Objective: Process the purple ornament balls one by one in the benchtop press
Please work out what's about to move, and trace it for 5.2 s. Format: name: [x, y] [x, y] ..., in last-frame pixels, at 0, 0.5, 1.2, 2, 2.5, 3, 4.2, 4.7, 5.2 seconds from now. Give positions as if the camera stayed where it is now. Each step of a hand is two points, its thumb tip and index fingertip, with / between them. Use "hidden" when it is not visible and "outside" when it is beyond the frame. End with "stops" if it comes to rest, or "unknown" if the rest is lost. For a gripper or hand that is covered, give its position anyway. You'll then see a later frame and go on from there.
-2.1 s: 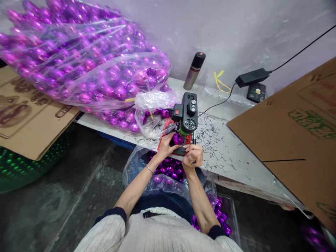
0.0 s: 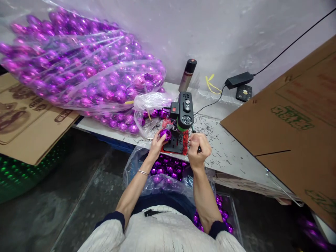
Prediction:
black press lever handle: [198, 146] [198, 147] [192, 150] [189, 150] [194, 149] [194, 150] [199, 146] [192, 149] [191, 150]
purple ornament ball: [165, 135] [175, 138] [176, 138] [176, 137] [170, 154] hidden hidden hidden hidden
left hand: [165, 134]/[164, 128] [179, 143]/[173, 132] [179, 144]/[174, 132] [178, 142]/[174, 132] [169, 144]/[163, 131] unknown
right hand: [195, 137]/[188, 145] [193, 140]/[187, 145] [188, 148]/[184, 151] [188, 148]/[182, 152] [191, 141]/[185, 148] [191, 142]/[185, 149] [195, 138]/[188, 143] [189, 147]/[184, 150] [188, 149]/[183, 151]

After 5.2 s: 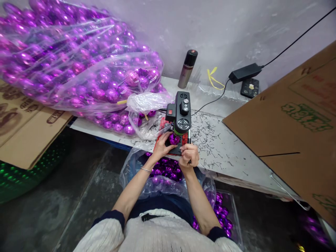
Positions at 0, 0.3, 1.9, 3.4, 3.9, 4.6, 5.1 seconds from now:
black press lever handle: [190, 154] [189, 154] [191, 154] [193, 154] [197, 152] [190, 156] [189, 155]
purple ornament ball: hidden hidden [156, 113] [171, 136] [172, 139] stops
left hand: [177, 145]/[173, 132] [176, 145]/[172, 132] [160, 116]/[157, 108] [174, 141]/[167, 132] [175, 144]/[170, 134] stops
right hand: [186, 154]/[181, 155] [186, 154]/[181, 155] [187, 146]/[181, 151] [189, 148]/[182, 153] [194, 141]/[185, 148] [186, 150]/[180, 154] [186, 154]/[180, 155]

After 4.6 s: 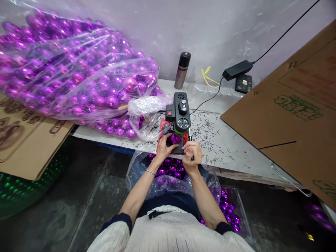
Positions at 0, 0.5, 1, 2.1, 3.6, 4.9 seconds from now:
black press lever handle: [192, 153] [191, 153] [199, 149] [194, 152] [200, 147] [188, 152]
purple ornament ball: hidden hidden hidden [153, 121] [175, 138] [176, 139]
left hand: [177, 144]/[172, 135] [178, 144]/[171, 135] [177, 144]/[171, 134] [156, 120]/[154, 116] [179, 145]/[174, 133] [178, 144]/[173, 133]
right hand: [189, 148]/[183, 152] [188, 152]/[183, 154] [194, 140]/[187, 146] [191, 144]/[185, 151] [195, 137]/[189, 145] [186, 152]/[182, 155]

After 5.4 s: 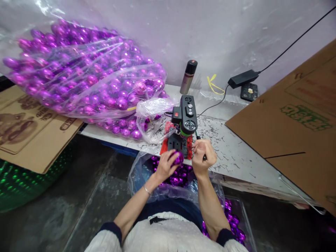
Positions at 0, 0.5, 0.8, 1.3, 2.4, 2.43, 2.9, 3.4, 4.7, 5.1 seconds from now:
purple ornament ball: hidden hidden hidden [164, 139] [177, 142] [177, 142] [177, 141] [179, 142] [179, 141] [176, 150]
left hand: [178, 164]/[179, 154] [161, 121]/[161, 117] [163, 119]/[161, 118] [161, 136]/[163, 134] [179, 148]/[177, 135] [179, 148]/[177, 135] [180, 147]/[178, 135] [182, 148]/[178, 136] [182, 148]/[178, 136] [178, 156]/[173, 143]

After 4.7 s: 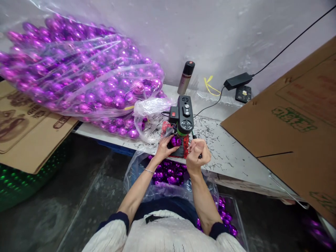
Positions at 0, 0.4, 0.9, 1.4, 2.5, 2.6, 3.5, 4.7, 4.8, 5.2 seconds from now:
black press lever handle: [198, 151] [200, 150] [198, 151] [198, 152] [198, 151] [199, 151] [199, 152] [191, 155] [191, 155] [202, 145]
purple ornament ball: [176, 141] [172, 149] [162, 164] hidden hidden hidden hidden hidden hidden hidden
purple ornament ball: hidden hidden hidden hidden [165, 137] [169, 139] [176, 141] stops
left hand: [178, 147]/[174, 135] [175, 155]/[170, 142] [167, 171]/[160, 157] [153, 127]/[153, 121] [170, 138]/[165, 132] [173, 141]/[168, 133] [180, 148]/[174, 135] stops
right hand: [197, 143]/[189, 150] [198, 140]/[190, 147] [197, 143]/[189, 151] [195, 143]/[189, 152] [195, 142]/[188, 150] [196, 142]/[189, 149] [195, 144]/[188, 150] [189, 154]/[184, 155] [188, 154]/[184, 156] [198, 138]/[191, 145]

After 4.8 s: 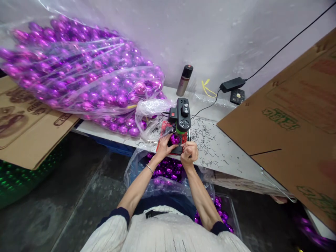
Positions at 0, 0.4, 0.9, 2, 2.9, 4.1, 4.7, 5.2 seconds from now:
black press lever handle: [190, 151] [200, 141] [195, 148] [194, 149] [195, 150] [190, 150] [197, 147] [194, 149]
left hand: [178, 145]/[173, 134] [177, 147]/[173, 135] [150, 126]/[151, 121] [174, 143]/[169, 134] [177, 146]/[173, 135] [178, 145]/[174, 135] [178, 146]/[174, 134] [160, 131]/[158, 124]
right hand: [187, 150]/[183, 153] [197, 134]/[190, 141] [192, 140]/[186, 148] [192, 142]/[186, 148] [191, 143]/[186, 148] [189, 151]/[184, 153] [195, 139]/[187, 145] [192, 142]/[185, 148]

